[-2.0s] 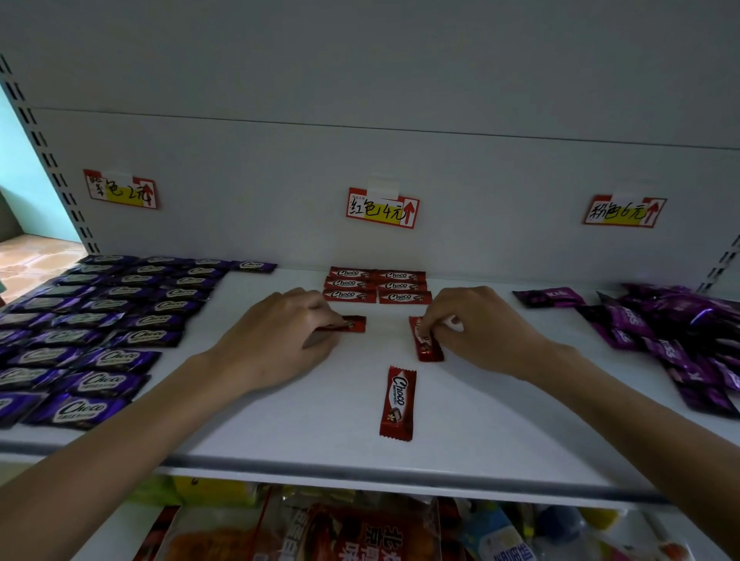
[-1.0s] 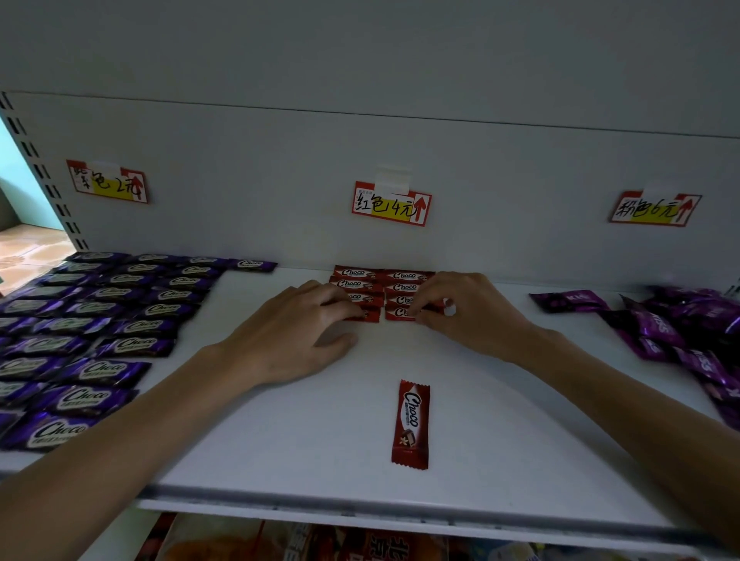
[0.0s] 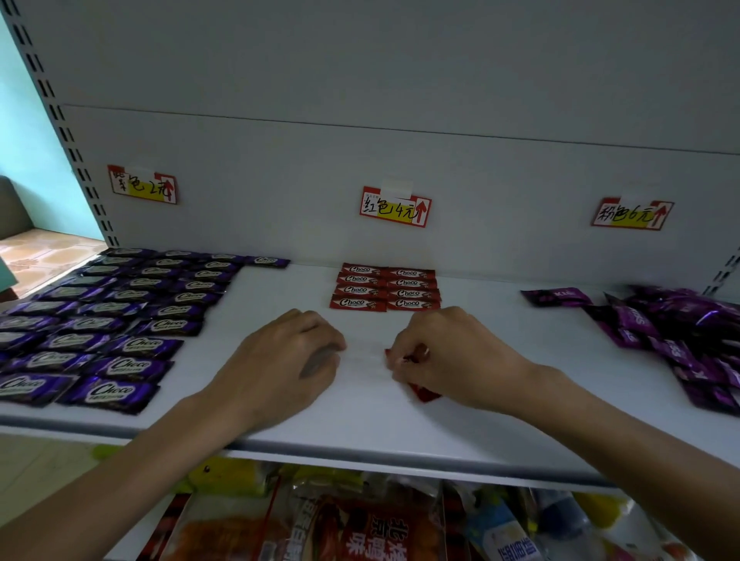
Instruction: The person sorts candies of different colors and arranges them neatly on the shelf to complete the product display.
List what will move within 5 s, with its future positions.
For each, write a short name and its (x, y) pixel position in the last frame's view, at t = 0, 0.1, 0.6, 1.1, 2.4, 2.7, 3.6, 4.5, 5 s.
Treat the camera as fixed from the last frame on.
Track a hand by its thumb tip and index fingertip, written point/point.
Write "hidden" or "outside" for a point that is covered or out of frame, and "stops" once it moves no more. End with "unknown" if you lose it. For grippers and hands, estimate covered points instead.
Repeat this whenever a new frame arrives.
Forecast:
red Choco candy packet: (414, 376) (386, 348) (352, 312) stops
purple KISS candy packet: (555, 297) (555, 297) (555, 297) (555, 297) (580, 301) (583, 302) (577, 267) (547, 291) (550, 286)
purple KISS candy packet: hidden hidden hidden (623, 315) (663, 292) (640, 286) (622, 275) (594, 291) (592, 289)
left hand: (341, 354)/(351, 341) (338, 355)/(350, 341) (343, 352)/(350, 341) (522, 333)/(531, 309) (569, 304)/(571, 296) (571, 306)/(567, 289) (554, 264)/(571, 249) (533, 291)/(522, 287) (513, 287)/(532, 282)
right hand: (386, 359)/(379, 359) (380, 345)/(371, 344) (369, 306)/(357, 304) (601, 316)/(596, 290) (682, 293)/(655, 276) (649, 286)/(626, 268) (614, 281)/(615, 273) (592, 301)/(577, 290) (583, 291)/(573, 284)

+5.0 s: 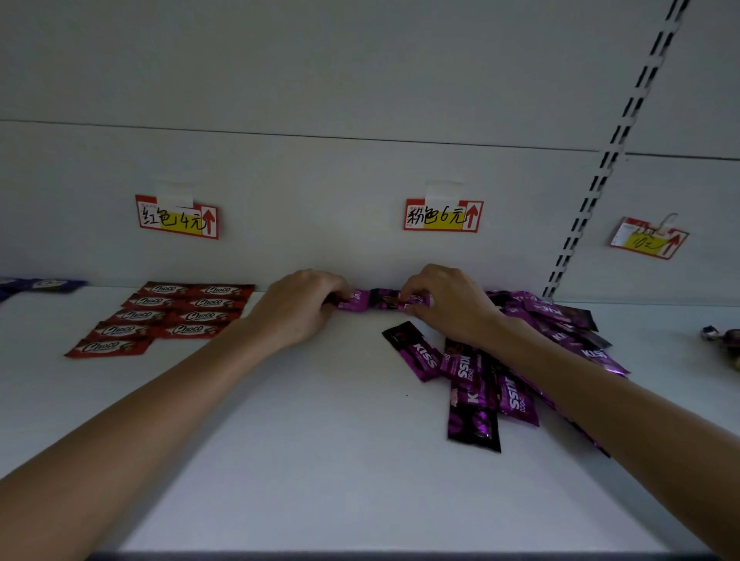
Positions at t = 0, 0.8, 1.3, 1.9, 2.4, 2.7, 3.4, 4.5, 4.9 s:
purple KISS candy packet: (414, 350) (421, 356) (390, 356) (366, 316) (373, 333) (372, 336) (342, 313) (330, 333) (325, 322)
purple KISS candy packet: hidden (482, 318) (483, 312) (442, 292) (447, 306) (451, 320) (451, 286) (441, 300) (444, 300)
left hand: (328, 300)/(354, 292) (426, 368)/(434, 341) (406, 365)/(392, 338) (365, 295)/(367, 319) (367, 326)/(378, 309) (372, 334)/(375, 311) (357, 324)/(342, 308) (346, 337)/(347, 324) (319, 320)/(322, 307)
right hand: (403, 301)/(398, 293) (462, 332)/(459, 310) (469, 323)/(473, 301) (463, 273)/(452, 282) (455, 296)/(461, 299) (462, 305)/(467, 300) (471, 267)/(466, 281) (447, 299)/(447, 300) (454, 290)/(445, 286)

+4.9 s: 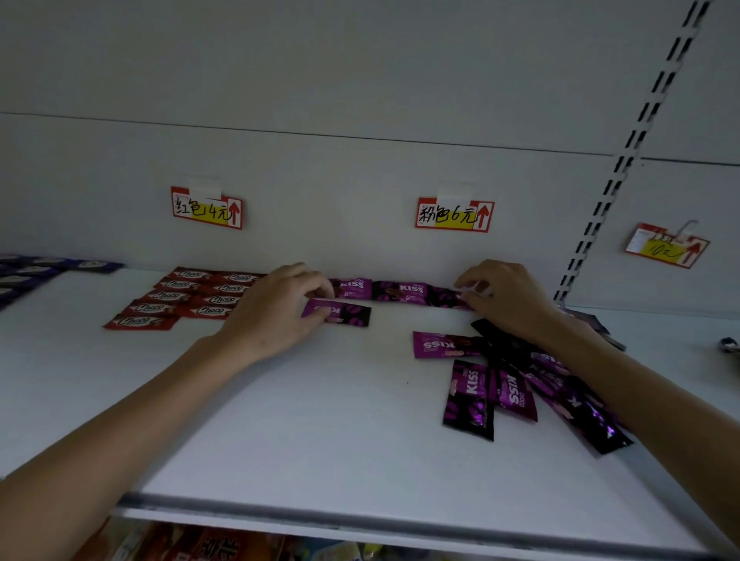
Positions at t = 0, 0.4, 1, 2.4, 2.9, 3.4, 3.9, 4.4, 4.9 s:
purple KISS candy packet: (336, 312) (342, 326) (357, 341) (341, 313) (323, 306) stops
purple KISS candy packet: (447, 345) (447, 345) (447, 345) hidden (449, 346) (470, 346) (479, 325) (380, 307) (396, 305)
purple KISS candy packet: hidden hidden hidden hidden (528, 309) (535, 320) (547, 288) (450, 299) (466, 326)
left hand: (330, 309)/(334, 297) (371, 342)/(331, 323) (344, 356)/(363, 346) (328, 326)/(339, 310) (434, 346)/(437, 325) (485, 351)/(481, 332) (471, 318)/(468, 322) (371, 294)/(389, 286) (394, 311)/(398, 301)
right hand: (462, 288)/(454, 284) (457, 297)/(449, 296) (443, 290)/(425, 288) (360, 315)/(352, 315) (527, 312)/(516, 298) (523, 321)/(512, 300) (553, 269)/(559, 298) (461, 290)/(454, 299) (473, 322)/(465, 309)

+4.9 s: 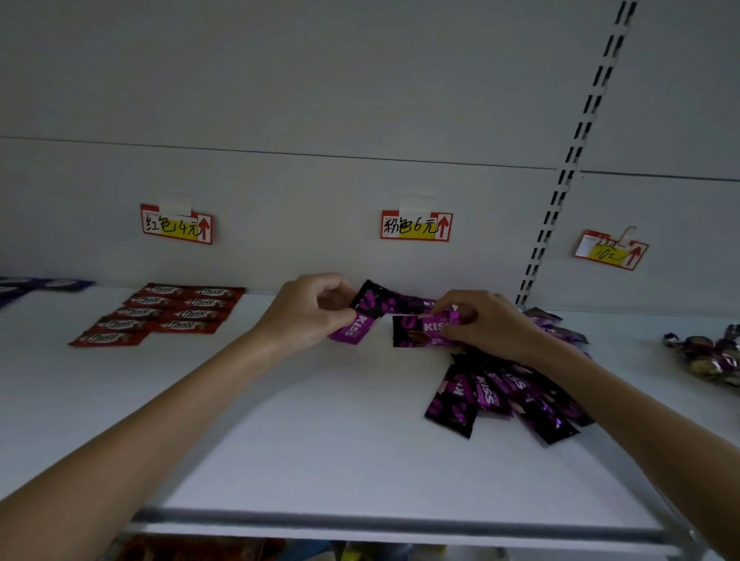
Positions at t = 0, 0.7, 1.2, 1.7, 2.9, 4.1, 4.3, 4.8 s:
purple KISS candy packet: (361, 312) (366, 362) (380, 348) (381, 321) (370, 319) stops
purple KISS candy packet: (425, 330) (433, 334) (439, 333) (442, 326) (434, 324) stops
purple KISS candy packet: (453, 403) (453, 403) (453, 403) (453, 403) (484, 397) (318, 366) (315, 372) (297, 350)
purple KISS candy packet: hidden hidden hidden hidden (541, 328) (394, 367) (389, 365) (370, 351)
left hand: (359, 318)/(362, 309) (380, 356)/(372, 348) (374, 350)/(384, 336) (385, 319)/(386, 309) (511, 406)/(509, 351) (295, 353)/(287, 340) (333, 370)/(338, 350) (293, 351)/(314, 343)
right hand: (436, 327)/(429, 315) (439, 337)/(434, 325) (443, 337)/(441, 325) (449, 329)/(443, 319) (515, 324)/(505, 315) (394, 341)/(384, 340) (380, 378)/(380, 357) (362, 351)/(360, 347)

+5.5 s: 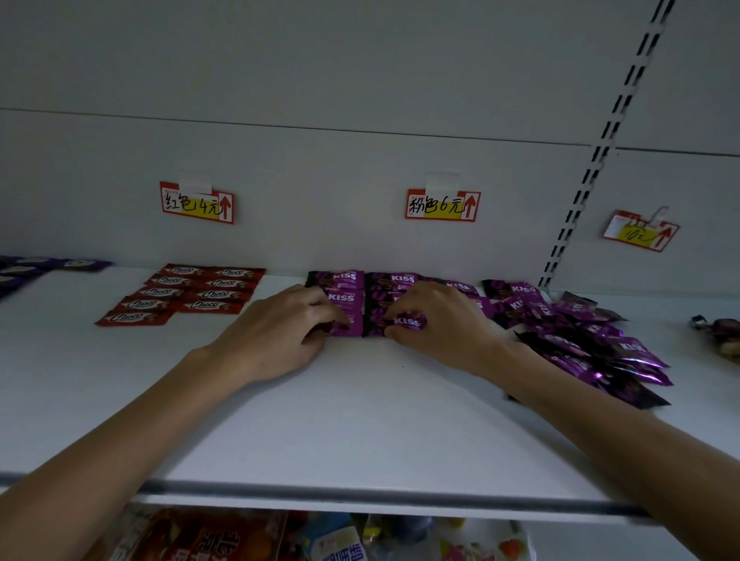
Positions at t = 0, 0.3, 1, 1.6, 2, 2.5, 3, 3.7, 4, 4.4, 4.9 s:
purple KISS candy packet: hidden hidden (495, 356) (429, 358) (437, 363) (390, 366) (327, 354) (309, 345) (314, 344) (318, 341) (292, 340)
purple KISS candy packet: hidden hidden (552, 332) (509, 343) (494, 354) (484, 365) (471, 332) (463, 320) stops
left hand: (322, 327)/(351, 311) (339, 324)/(354, 310) (524, 373)/(524, 349) (429, 326)/(457, 340) (473, 390)/(463, 349) (420, 390)/(430, 362) (354, 377)/(352, 360) (319, 356)/(327, 341) (326, 357)/(335, 341) (342, 361)/(343, 338) (533, 345)/(519, 314)
right hand: (384, 321)/(381, 310) (423, 291)/(415, 287) (569, 329)/(555, 332) (519, 323)/(502, 318) (495, 367)/(485, 347) (484, 374)/(475, 358) (459, 330)/(447, 327) (453, 324)/(441, 318) (451, 324)/(442, 318) (450, 319)/(446, 314) (589, 315)/(579, 299)

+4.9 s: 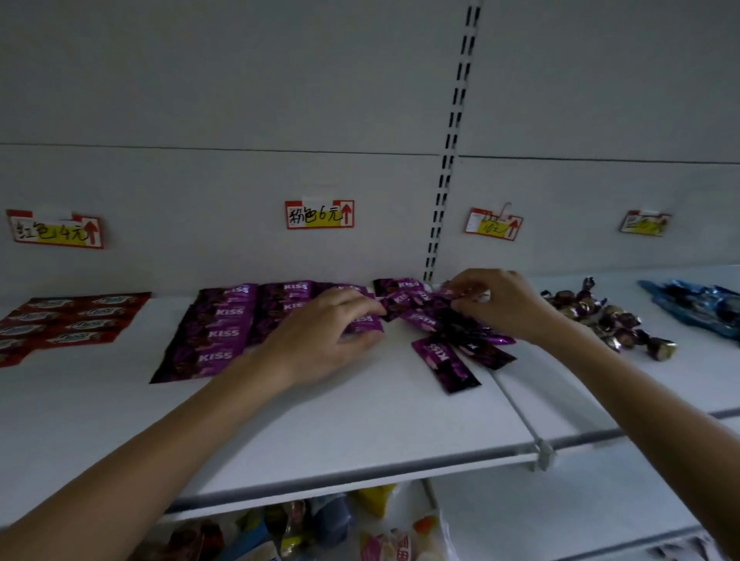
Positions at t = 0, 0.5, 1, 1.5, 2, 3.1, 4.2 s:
purple KISS candy packet: (399, 303) (424, 313) (381, 299) (283, 351) (295, 390) (300, 364) (289, 354)
purple KISS candy packet: hidden (471, 326) (438, 301) (364, 347) (377, 375) (378, 366) (390, 376)
left hand: (392, 332)/(389, 306) (419, 310)/(421, 310) (364, 295)/(371, 292) (274, 343)/(290, 306) (245, 360)/(308, 339) (300, 367)/(313, 354) (288, 362)/(293, 352)
right hand: (451, 300)/(445, 287) (455, 343)/(450, 328) (436, 273)/(423, 273) (365, 304)/(346, 290) (409, 346)/(385, 374) (372, 371)/(363, 344) (387, 369)/(369, 365)

